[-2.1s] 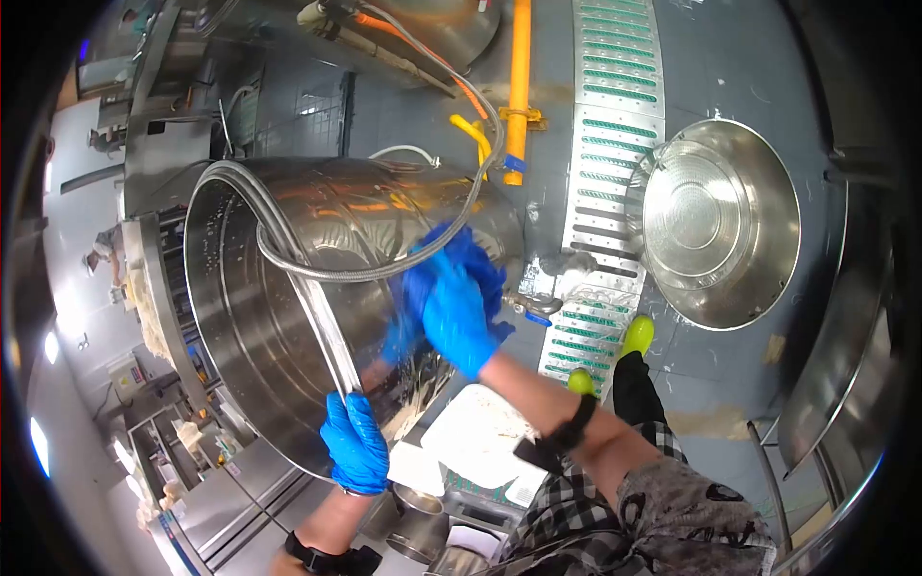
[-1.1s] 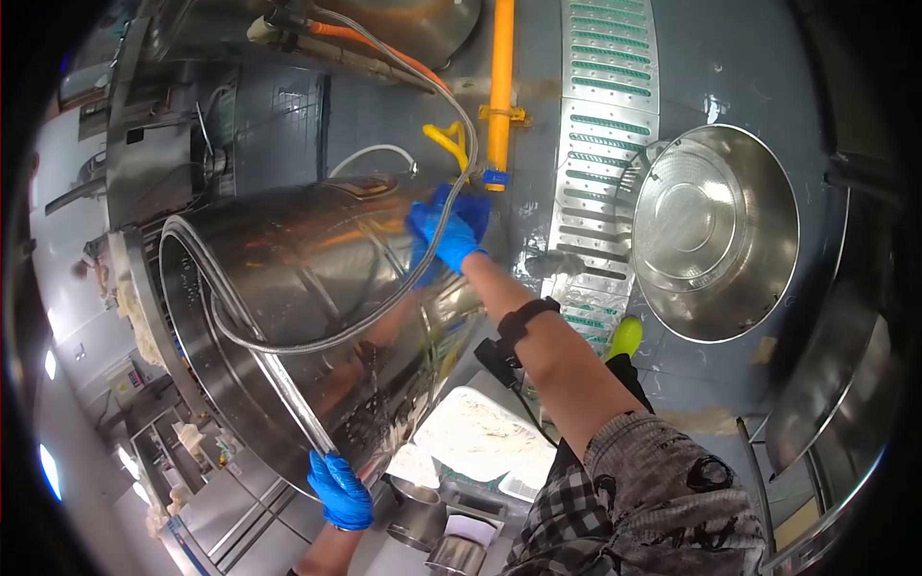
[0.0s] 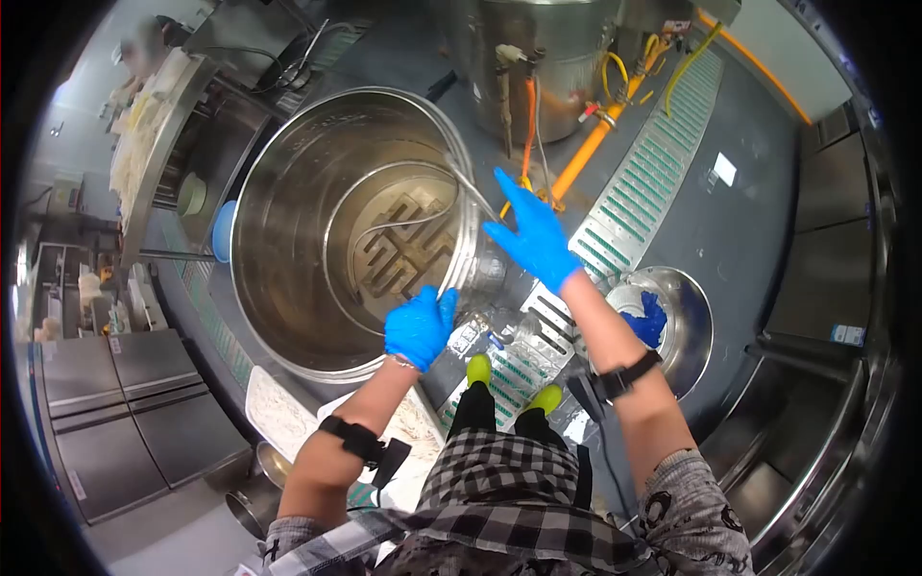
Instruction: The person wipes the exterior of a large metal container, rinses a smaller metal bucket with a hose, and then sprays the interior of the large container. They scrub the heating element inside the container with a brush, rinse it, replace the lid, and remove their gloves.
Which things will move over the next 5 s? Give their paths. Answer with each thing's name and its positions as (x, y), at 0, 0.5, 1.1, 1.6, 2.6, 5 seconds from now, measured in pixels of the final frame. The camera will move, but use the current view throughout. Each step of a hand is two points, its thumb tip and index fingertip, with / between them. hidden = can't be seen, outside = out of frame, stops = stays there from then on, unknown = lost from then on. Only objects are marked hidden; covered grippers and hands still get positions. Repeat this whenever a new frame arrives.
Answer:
grey water hose with nozzle: (464, 183) (482, 338) (512, 391) (496, 400) (717, 441) (728, 364)
left hand: (450, 296)/(432, 305) (399, 225)/(440, 233) (299, 248)/(318, 241) (340, 328)/(380, 324) (586, 366)/(586, 355) (621, 251)/(627, 245)
right hand: (495, 226)/(505, 186) (458, 435)/(463, 428) (687, 474)/(693, 465) (581, 452)/(580, 415) (721, 446)/(709, 439) (719, 378)/(709, 373)

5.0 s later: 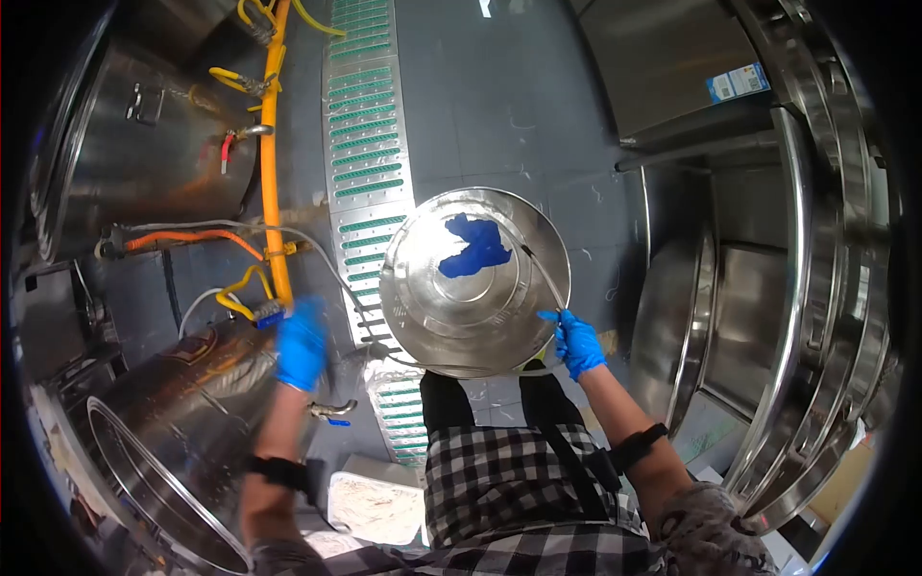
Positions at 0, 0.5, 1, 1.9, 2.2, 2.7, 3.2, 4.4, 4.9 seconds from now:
blue cleaning cloth: (475, 246) (475, 246) (480, 243) (378, 427) (386, 385) stops
grey water hose with nozzle: (558, 300) (546, 334) (553, 314) (519, 347) (510, 346) (472, 362) (465, 336) (600, 353) (535, 376)
perforated steel bucket: (475, 282) (475, 282) (475, 282) (475, 282) (475, 282) (475, 282) (472, 281) (466, 267) (431, 261)
left hand: (299, 321)/(302, 304) (469, 311)/(468, 307) (485, 266)/(472, 262) (384, 451)/(367, 446) (468, 407)/(455, 396) (467, 415)/(458, 404) (467, 385)/(462, 371) (489, 324)/(472, 327) (395, 324)/(390, 325)
right hand: (566, 311)/(545, 317) (552, 346)/(540, 347) (559, 326)/(544, 330) (525, 358)/(517, 363) (517, 357)/(508, 362) (481, 375)/(481, 371) (472, 357)/(469, 351) (620, 377)/(608, 353) (557, 394)/(542, 381)

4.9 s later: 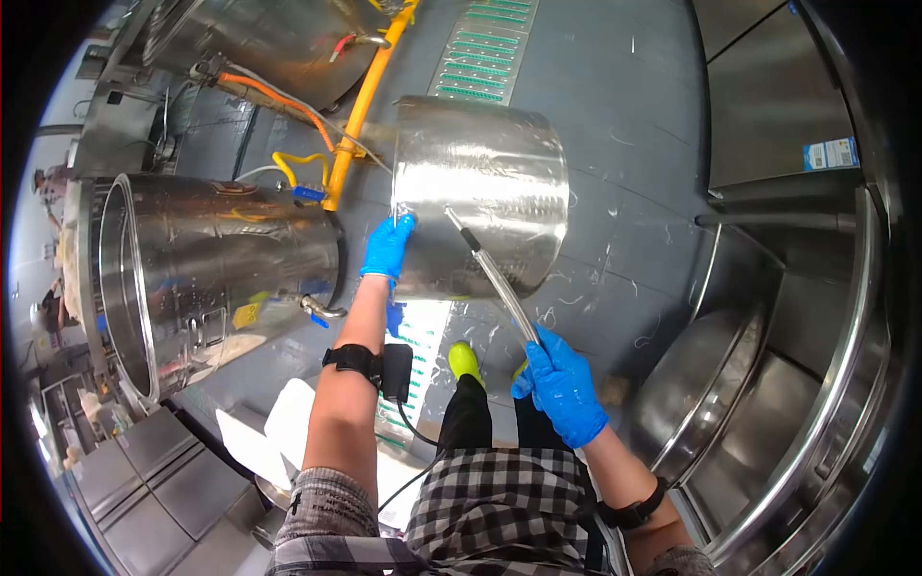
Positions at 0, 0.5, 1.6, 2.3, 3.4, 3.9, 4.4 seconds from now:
grey water hose with nozzle: (519, 314) (510, 294) (547, 232) (537, 330) (432, 325) (502, 349) (540, 330)
perforated steel bucket: (478, 199) (425, 223) (422, 246) (415, 237) (427, 245) (441, 254) (440, 200)
left hand: (411, 220)/(408, 226) (359, 267)/(360, 267) (324, 284)/(339, 291) (323, 255)/(336, 260) (359, 300)/(369, 298) (339, 256)/(348, 255) (405, 253)/(395, 238)
right hand: (533, 347)/(524, 328) (523, 323)/(519, 308) (566, 244)/(557, 247) (548, 353)/(538, 355) (438, 346)/(436, 342) (516, 370)/(509, 370) (553, 350)/(545, 353)

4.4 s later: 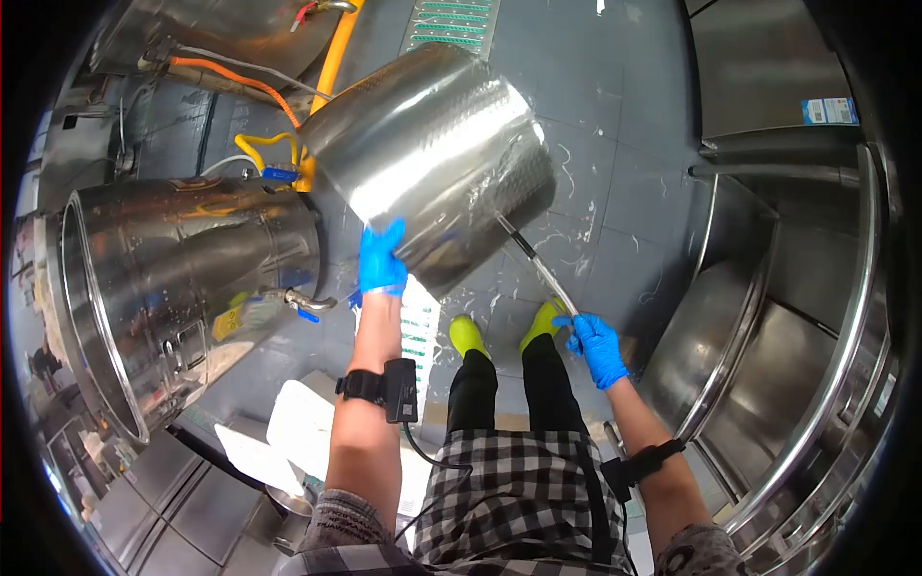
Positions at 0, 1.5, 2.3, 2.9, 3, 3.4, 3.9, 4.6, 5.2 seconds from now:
grey water hose with nozzle: (562, 297) (489, 288) (528, 285) (588, 292) (597, 286) (678, 185) (598, 178) (434, 192) (504, 267)
perforated steel bucket: (428, 164) (392, 212) (436, 219) (466, 200) (450, 181) (415, 171) (387, 218) (363, 234) (370, 233)
left hand: (401, 225)/(386, 210) (373, 335)/(375, 333) (381, 301)/(394, 299) (412, 206)/(409, 197) (416, 205)/(407, 193) (378, 258)/(377, 248) (341, 313)/(340, 305) (306, 288)/(298, 292) (303, 286)/(296, 294)
right hand: (578, 318)/(569, 322) (502, 314)/(490, 322) (539, 311)/(529, 314) (590, 312)/(579, 312) (605, 305)/(595, 306) (693, 202)/(689, 201) (637, 186)/(633, 171) (479, 208)/(450, 172) (526, 289)/(518, 263)

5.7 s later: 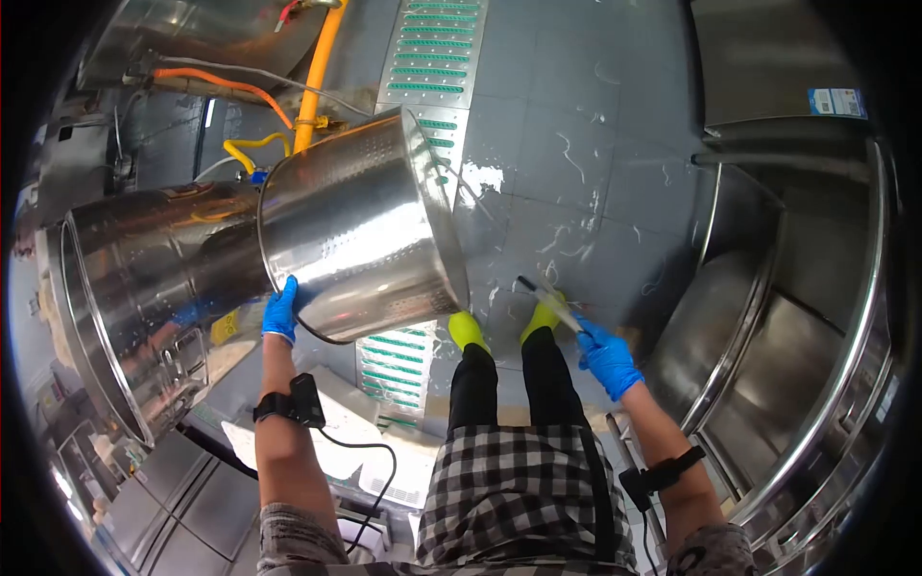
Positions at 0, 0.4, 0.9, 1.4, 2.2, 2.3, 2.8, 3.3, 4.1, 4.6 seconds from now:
grey water hose with nozzle: (569, 320) (595, 333) (606, 396) hidden hidden hidden hidden hidden hidden (146, 551)
perforated steel bucket: (363, 226) (434, 202) (433, 118) hidden hidden hidden hidden hidden hidden hidden
left hand: (292, 278)/(298, 277) (418, 213)/(418, 209) (351, 105)/(351, 81) unknown
right hand: (580, 338)/(578, 322) (603, 355)/(598, 360) (618, 421)/(608, 423) unknown

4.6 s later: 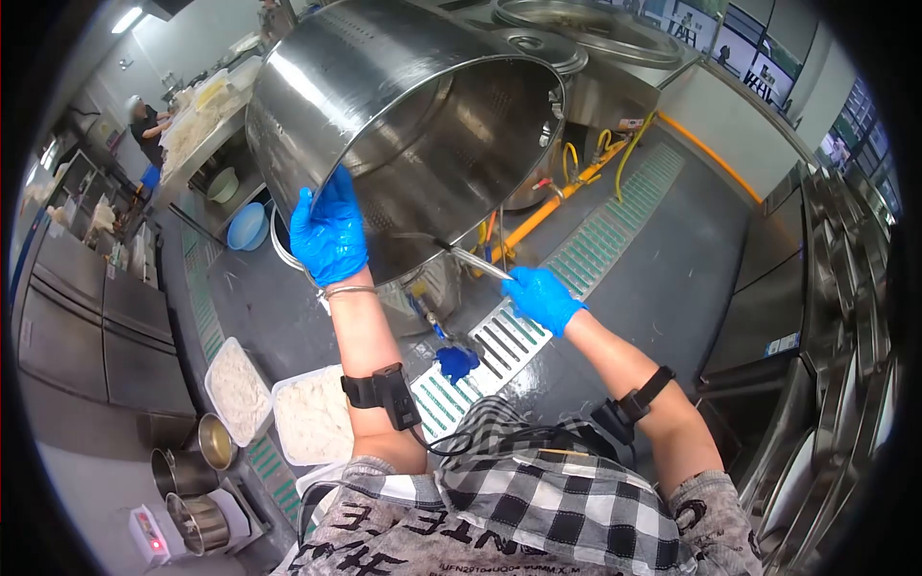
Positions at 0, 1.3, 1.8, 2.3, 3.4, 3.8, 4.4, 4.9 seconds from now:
grey water hose with nozzle: (490, 269) (548, 187) (547, 164) (530, 235) (565, 389) (569, 403) (586, 373) (523, 263)
perforated steel bucket: (398, 138) (412, 130) (406, 134) (410, 133) (609, 259) (615, 308) (614, 279) (614, 279)
left hand: (302, 200)/(300, 167) (305, 225)/(309, 188) (299, 238)/(301, 200) (294, 240)/(300, 200) (618, 220)/(622, 222) (617, 290)/(623, 292) (618, 277)/(617, 273) (400, 502)/(403, 501)
right hand: (505, 285)/(512, 289) (548, 206)/(553, 211) (541, 178)/(544, 175) (543, 245)/(548, 257) (564, 417)/(565, 416) (566, 417)/(561, 420) (592, 383)/(587, 385) (529, 288)/(529, 286)

